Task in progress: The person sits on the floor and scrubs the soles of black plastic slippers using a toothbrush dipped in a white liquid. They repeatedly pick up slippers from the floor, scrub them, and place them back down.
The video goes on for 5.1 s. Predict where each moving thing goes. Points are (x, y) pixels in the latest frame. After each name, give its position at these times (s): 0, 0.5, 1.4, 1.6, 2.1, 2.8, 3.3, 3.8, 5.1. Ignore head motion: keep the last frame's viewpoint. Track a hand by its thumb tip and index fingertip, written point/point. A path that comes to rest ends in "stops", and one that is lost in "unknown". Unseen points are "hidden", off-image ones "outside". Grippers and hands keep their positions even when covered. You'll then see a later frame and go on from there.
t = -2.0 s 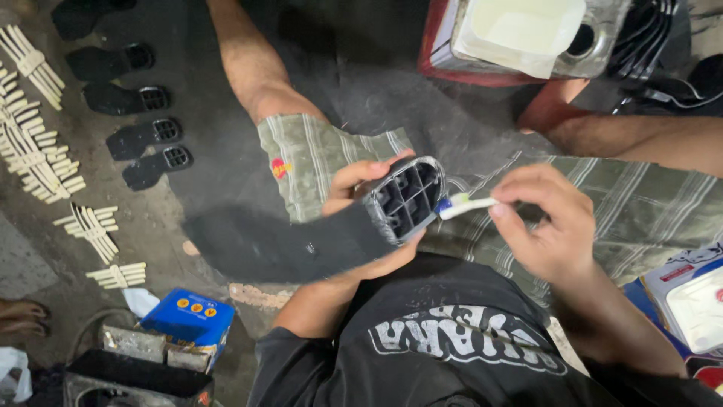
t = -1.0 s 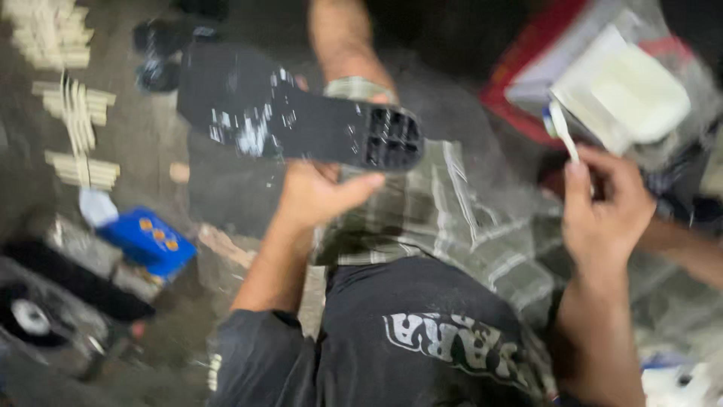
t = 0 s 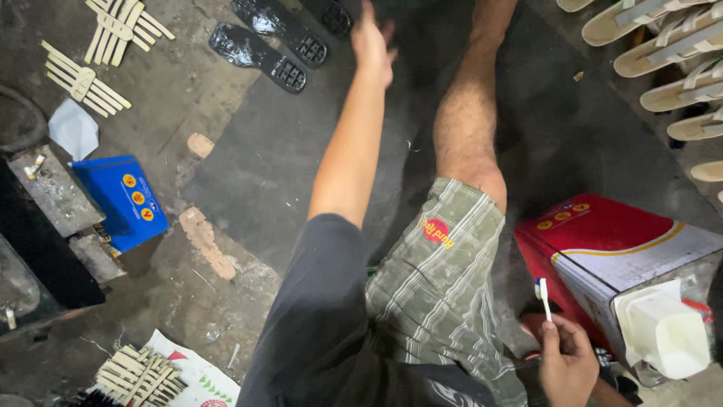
white and blue toothbrush: (547, 305) outside outside outside outside outside outside outside outside
left hand: (369, 3)/(368, 12) (413, 210)/(417, 215) (496, 313)/(472, 254) (550, 338)/(542, 280) outside (658, 376)/(683, 391) outside outside (615, 360)/(629, 378)
right hand: (552, 324)/(553, 316) outside outside outside outside outside outside outside outside

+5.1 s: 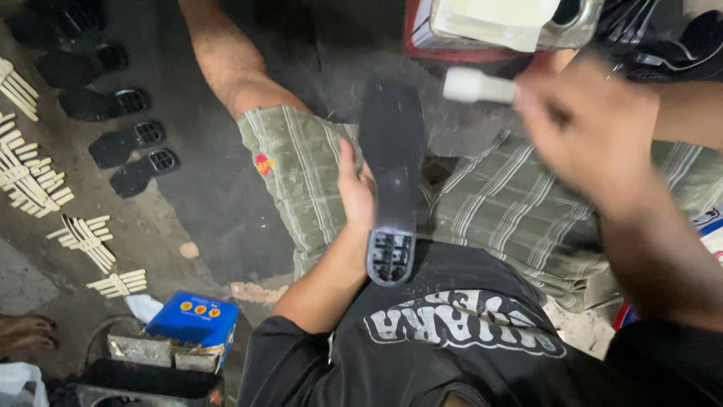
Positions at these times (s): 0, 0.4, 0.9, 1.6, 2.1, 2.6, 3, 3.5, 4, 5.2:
white and blue toothbrush: (503, 90) (554, 19) (468, 148) (459, 184) (487, 131) (477, 153) (519, 192) (519, 37) (555, 77) (472, 181)
black slipper sole: (392, 181) (403, 163) (408, 149) (396, 150) (424, 145) (384, 146) (315, 136) (282, 138) (190, 157) (254, 249)
left hand: (339, 141)/(404, 131) (331, 150)/(413, 133) (311, 160)/(422, 121) (304, 181)/(417, 107) (302, 183)/(423, 117) (277, 158)/(395, 96) (352, 157)/(402, 98) (381, 178)/(395, 150) (361, 181)/(375, 142) (411, 206)/(378, 154)
right hand: (526, 103)/(530, 101) (572, 41)/(569, 32) (478, 157)/(482, 153) (477, 185)/(480, 177) (502, 159)/(505, 149) (493, 168)/(500, 164) (465, 223)/(466, 187) (540, 58)/(538, 44) (571, 86)/(574, 74) (492, 173)/(498, 163)

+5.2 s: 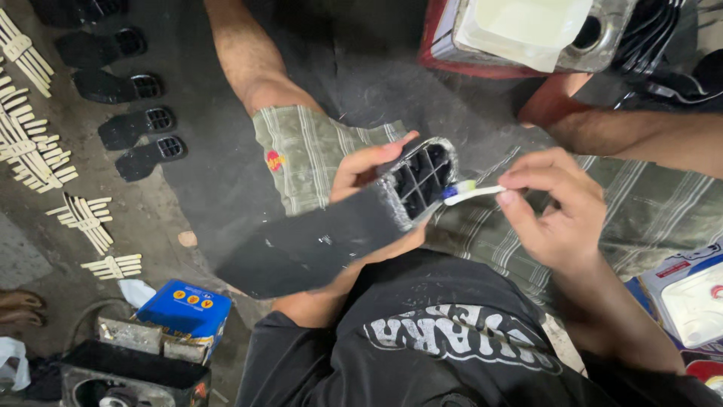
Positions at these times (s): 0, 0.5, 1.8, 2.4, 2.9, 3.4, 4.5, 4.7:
white and blue toothbrush: (486, 191) (479, 191) (476, 125) (588, 90) outside outside (600, 23) (585, 94)
black slipper sole: (339, 232) (403, 227) (200, 194) (208, 142) (230, 12) stops
black slipper sole: hidden hidden hidden hidden outside hidden (423, 171) (442, 166)
left hand: (425, 210)/(398, 155) (409, 205)/(403, 165) (245, 150)/(283, 138) (280, 126)/(291, 126) (337, 155)/(282, 143) (387, 121)/(339, 78) (393, 138)/(446, 118) (370, 126)/(452, 92)
right hand: (506, 184)/(514, 174) (497, 189)/(499, 182) (490, 136)/(491, 131) (562, 105)/(576, 102) outside outside (625, 49)/(623, 37) (600, 104)/(597, 89)

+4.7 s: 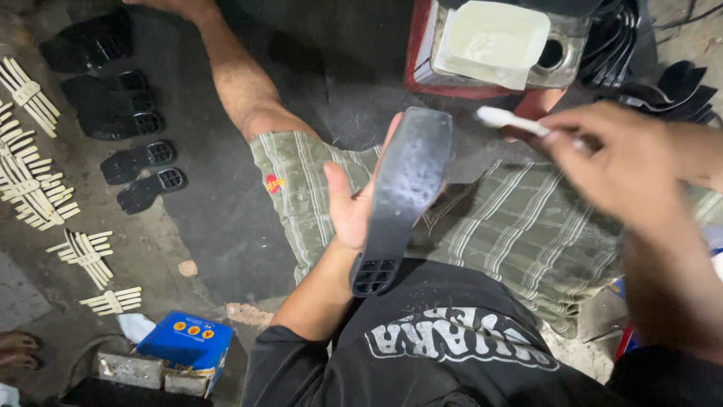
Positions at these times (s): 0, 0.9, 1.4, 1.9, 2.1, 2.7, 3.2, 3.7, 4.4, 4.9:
white and blue toothbrush: (531, 127) (486, 171) (477, 181) (487, 159) (463, 225) (543, 49) (475, 165) (474, 189) (461, 227) (521, 178)
black slipper sole: (398, 201) (418, 208) (402, 208) (403, 210) (398, 193) (412, 192) (436, 173) (450, 176) (426, 151) (410, 116)
left hand: (322, 167)/(404, 128) (316, 174)/(426, 132) (300, 185)/(417, 161) (293, 184)/(416, 162) (303, 166)/(408, 143) (331, 169)/(413, 148) (325, 166)/(426, 126) (335, 183)/(442, 128) (295, 162)/(406, 102) (422, 203)/(436, 140)
right hand: (545, 137)/(542, 121) (499, 181)/(500, 174) (501, 184)/(506, 176) (501, 172)/(507, 163) (484, 221)/(481, 213) (577, 75)/(571, 65) (487, 186)/(489, 177) (494, 194)/(497, 186) (488, 225)/(489, 216) (481, 210)/(486, 172)

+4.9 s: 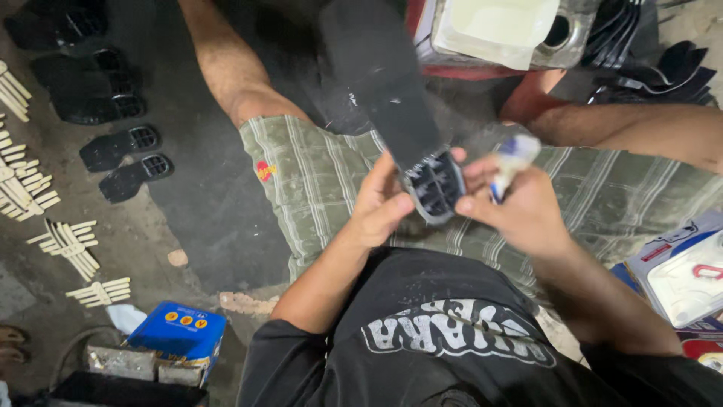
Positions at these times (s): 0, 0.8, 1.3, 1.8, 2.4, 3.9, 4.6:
white and blue toothbrush: (507, 170) (505, 128) (468, 194) (465, 182) (446, 151) (438, 125) hidden
black slipper sole: (393, 107) (367, 119) (348, 124) (319, 231) (360, 242) (142, 147) (142, 147)
left hand: (406, 196)/(420, 132) (360, 176)/(371, 142) (372, 204)/(369, 145) (411, 218)/(367, 160) (405, 194)/(398, 186) (188, 183)/(217, 172) (205, 116)/(203, 138)
right hand: (467, 203)/(472, 164) (516, 137)/(518, 125) (483, 187)/(487, 177) (476, 183)/(482, 174) (456, 174)/(459, 165) (452, 133)/(458, 128) (596, 15)/(608, 16)

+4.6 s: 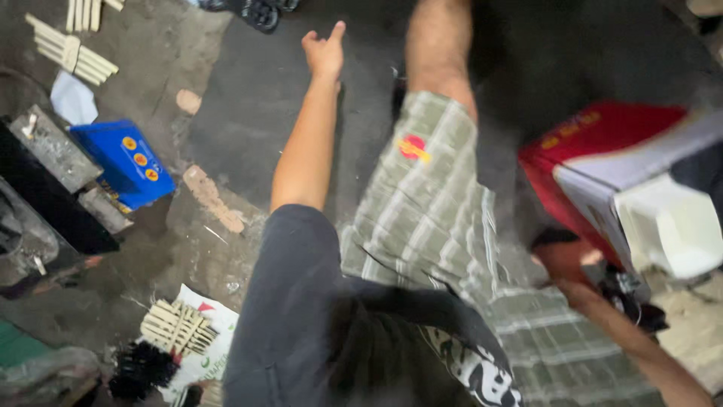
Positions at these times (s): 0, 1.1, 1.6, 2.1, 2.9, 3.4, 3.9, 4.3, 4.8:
black slipper sole: hidden hidden hidden (718, 169) outside (621, 328) (606, 304) (682, 361) (685, 368)
right hand: (680, 276)/(682, 282) (629, 238)/(633, 244) (683, 242)/(691, 245) outside outside outside outside outside outside

